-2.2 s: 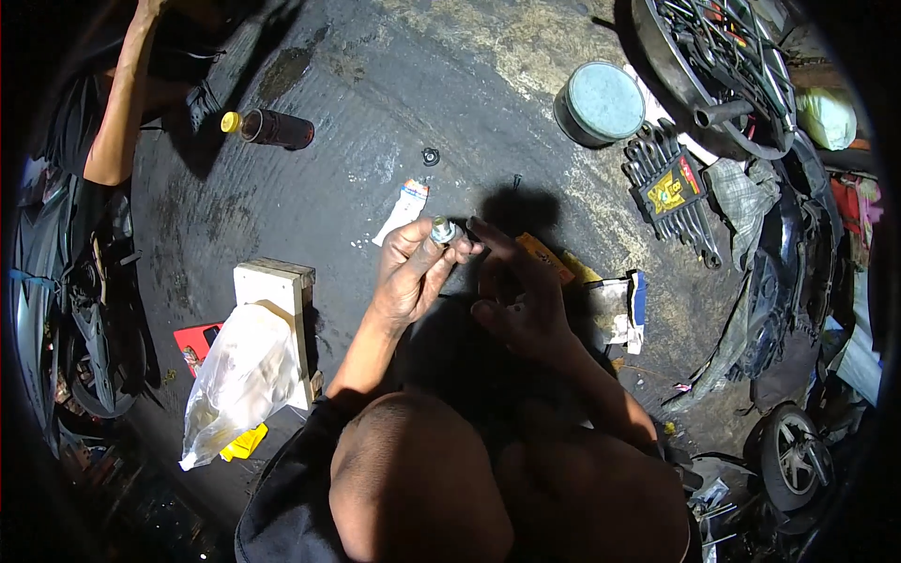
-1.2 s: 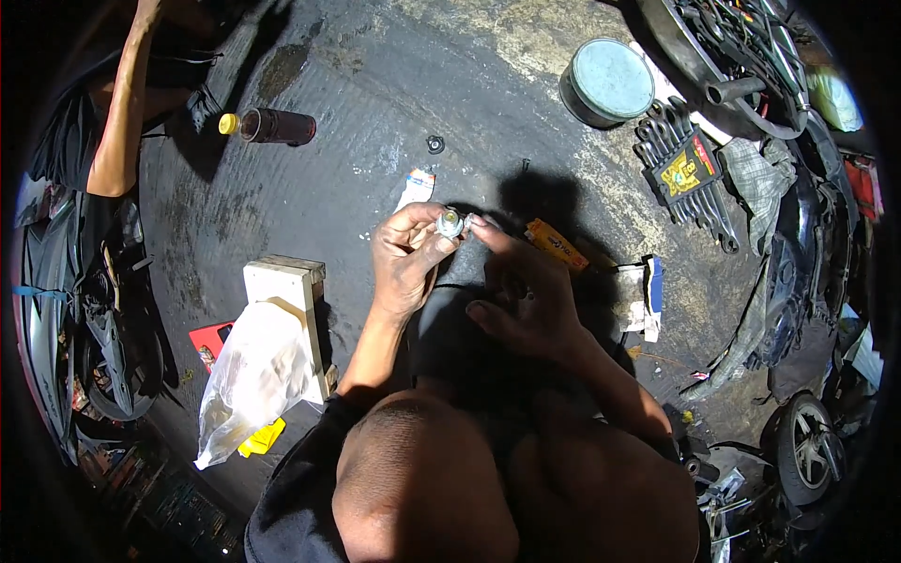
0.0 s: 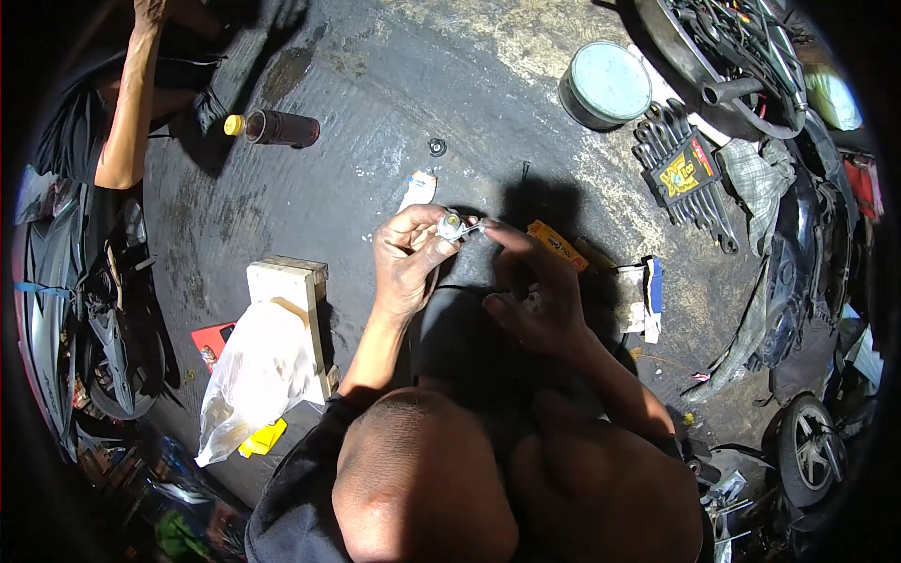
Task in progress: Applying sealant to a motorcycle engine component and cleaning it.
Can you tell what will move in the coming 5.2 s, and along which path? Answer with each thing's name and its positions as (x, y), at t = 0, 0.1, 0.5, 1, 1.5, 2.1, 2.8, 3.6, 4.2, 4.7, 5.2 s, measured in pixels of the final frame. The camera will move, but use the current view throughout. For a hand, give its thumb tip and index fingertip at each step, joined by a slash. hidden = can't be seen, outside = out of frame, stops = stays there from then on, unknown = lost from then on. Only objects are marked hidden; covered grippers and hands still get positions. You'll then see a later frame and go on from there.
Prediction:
left hand: (453, 244)/(447, 219) (451, 244)/(445, 220) (450, 246)/(448, 219) (450, 241)/(446, 219) (441, 236)/(445, 217) (449, 236)/(453, 219) (445, 235)/(455, 220) (439, 238)/(449, 221) (439, 235)/(446, 220) (437, 230)/(452, 219) (452, 235)/(461, 222)
right hand: (480, 305)/(487, 229) (480, 306)/(485, 229) (468, 321)/(472, 227) (463, 344)/(465, 239) (515, 307)/(474, 219) (486, 316)/(470, 221) (462, 324)/(470, 222) (461, 323)/(465, 225) (460, 316)/(464, 230) (468, 318)/(472, 230) (469, 310)/(476, 228)

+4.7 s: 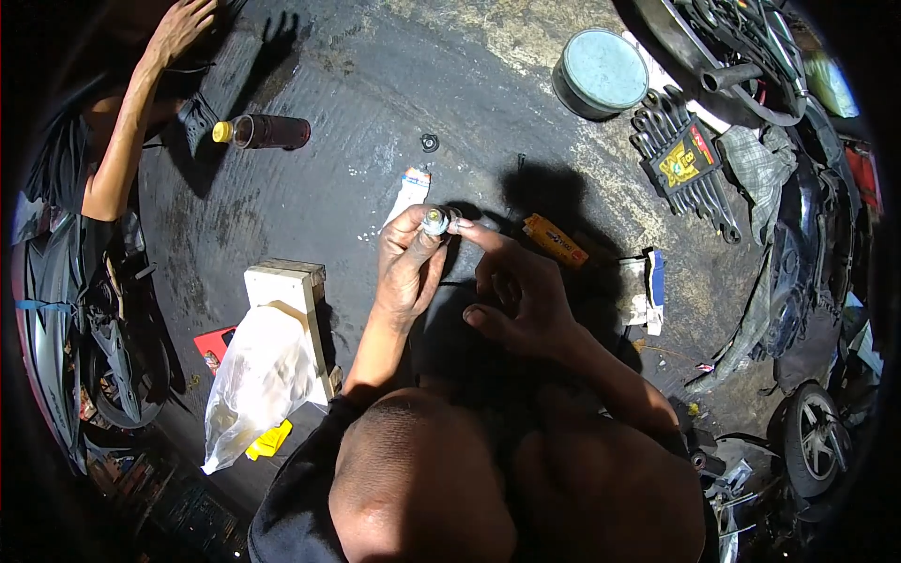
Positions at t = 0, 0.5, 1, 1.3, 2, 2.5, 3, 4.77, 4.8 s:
small cylindrical metal engine part: (435, 221) (446, 226) (446, 229) (451, 228) (450, 227) (447, 230) (421, 232) (377, 182) (375, 178)
left hand: (430, 229)/(445, 217) (445, 234)/(454, 221) (440, 238)/(452, 223) (439, 236)/(456, 226) (438, 233)/(456, 224) (435, 234)/(452, 230) (418, 236)/(434, 229) (367, 195)/(386, 179) (366, 192)/(385, 177)
right hand: (464, 319)/(465, 229) (465, 310)/(470, 227) (472, 295)/(480, 225) (504, 286)/(484, 221) (476, 304)/(470, 227) (469, 295)/(473, 232) (540, 255)/(563, 206) (727, 194)/(745, 195) (725, 194)/(745, 192)

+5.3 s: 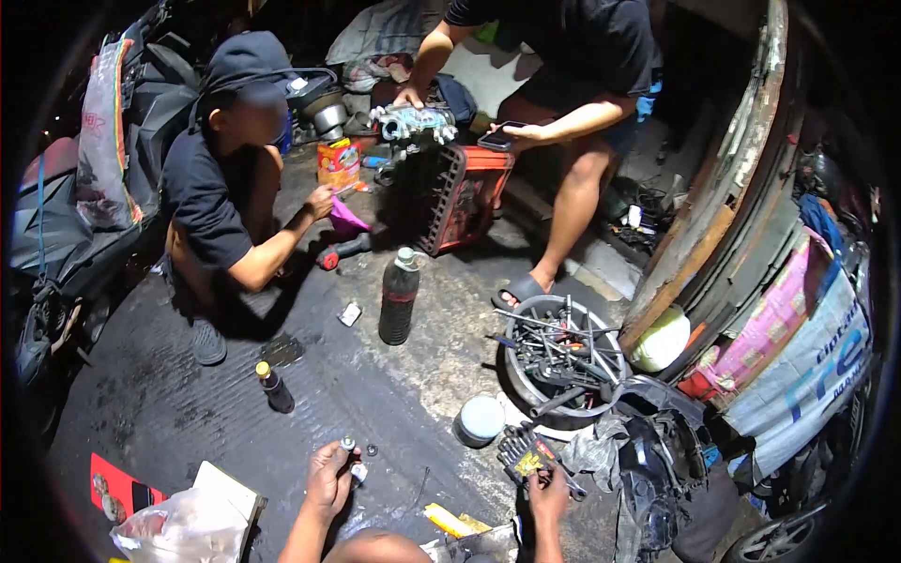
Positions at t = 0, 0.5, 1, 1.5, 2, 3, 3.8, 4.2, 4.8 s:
small cylindrical metal engine part: (348, 445) (298, 420) (371, 493) (444, 524) (422, 530) (427, 533) (377, 525) (289, 458) (304, 463)
left hand: (340, 449)/(348, 447) (291, 424)/(301, 422) (360, 492)/(384, 493) (428, 532)/(441, 514) (409, 535)/(420, 522) (416, 534)/(429, 525) (375, 519)/(386, 519) (280, 463)/(292, 453) (302, 467)/(312, 456)
right hand: (535, 475)/(549, 465) (564, 438)/(577, 424) (374, 470)/(347, 435) (333, 481)/(325, 445) (322, 486)/(318, 451) (327, 486)/(324, 455) (340, 489)/(318, 457) (342, 486)/(336, 464) (393, 429)/(382, 400)

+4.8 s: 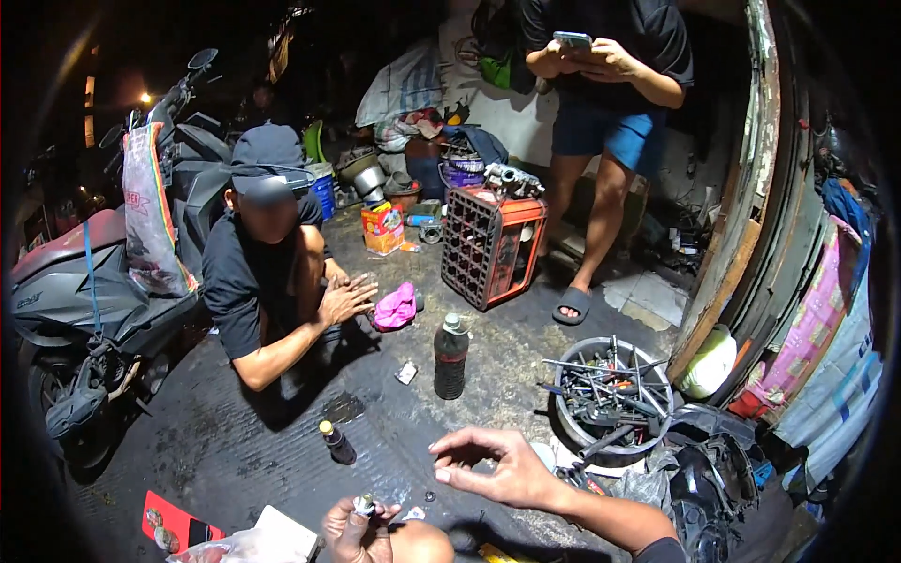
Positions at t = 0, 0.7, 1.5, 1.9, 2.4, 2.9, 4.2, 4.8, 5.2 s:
small cylindrical metal engine part: (365, 505) (396, 511) (391, 488) (403, 489) (397, 487) (389, 488) (400, 485) (406, 479) (433, 458)
left hand: (362, 508)/(372, 500) (389, 517)/(393, 506) (392, 498)/(395, 485) (393, 498)/(393, 487) (392, 496)/(393, 483) (382, 494)/(383, 479) (391, 497)/(383, 480) (396, 492)/(392, 476) (430, 479)/(432, 465)
right hand: (440, 478)/(432, 454) (425, 512)/(407, 478) (475, 388)/(459, 261) (430, 459)/(396, 382) (423, 481)/(383, 427) (409, 480)/(363, 437) (418, 484)/(385, 437) (427, 479)/(391, 435) (447, 449)/(412, 408)

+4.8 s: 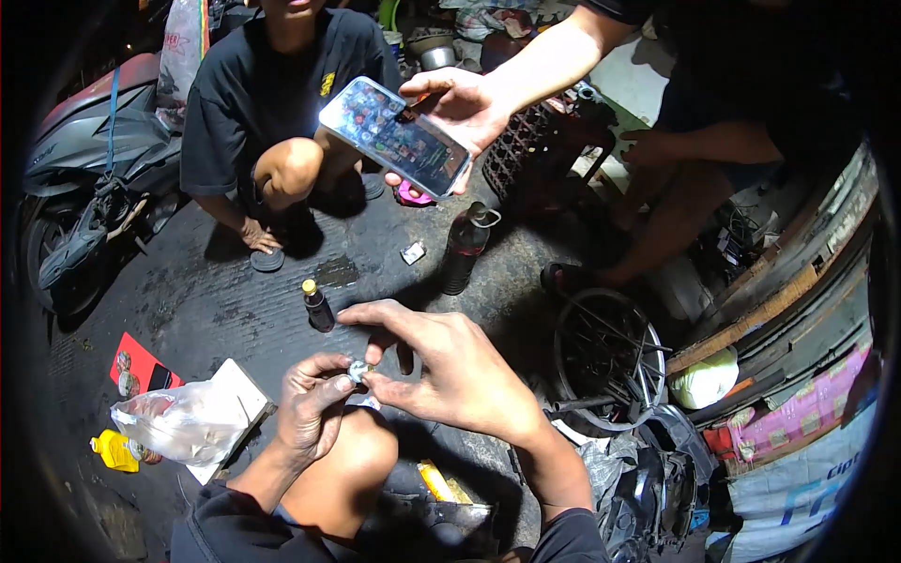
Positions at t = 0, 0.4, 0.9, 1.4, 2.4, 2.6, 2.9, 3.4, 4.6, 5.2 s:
small cylindrical metal engine part: (359, 372) (399, 357) (399, 371) (307, 418) (422, 530) (414, 540) (422, 522) (388, 497) (207, 138) hidden
left hand: (346, 382)/(348, 363) (390, 378)/(398, 363) (371, 425)/(356, 382) (251, 459)/(265, 403) (390, 518)/(397, 510) (400, 548)/(395, 539) (390, 524)/(393, 521) (363, 493)/(367, 489) (164, 150)/(213, 150) unknown
right hand: (379, 381)/(356, 314) (416, 352)/(393, 289) (470, 165)/(499, 136) (474, 60)/(512, 102) (401, 98)/(438, 92) (387, 105)/(429, 89) (375, 98)/(420, 86) (301, 100)/(375, 99) unknown

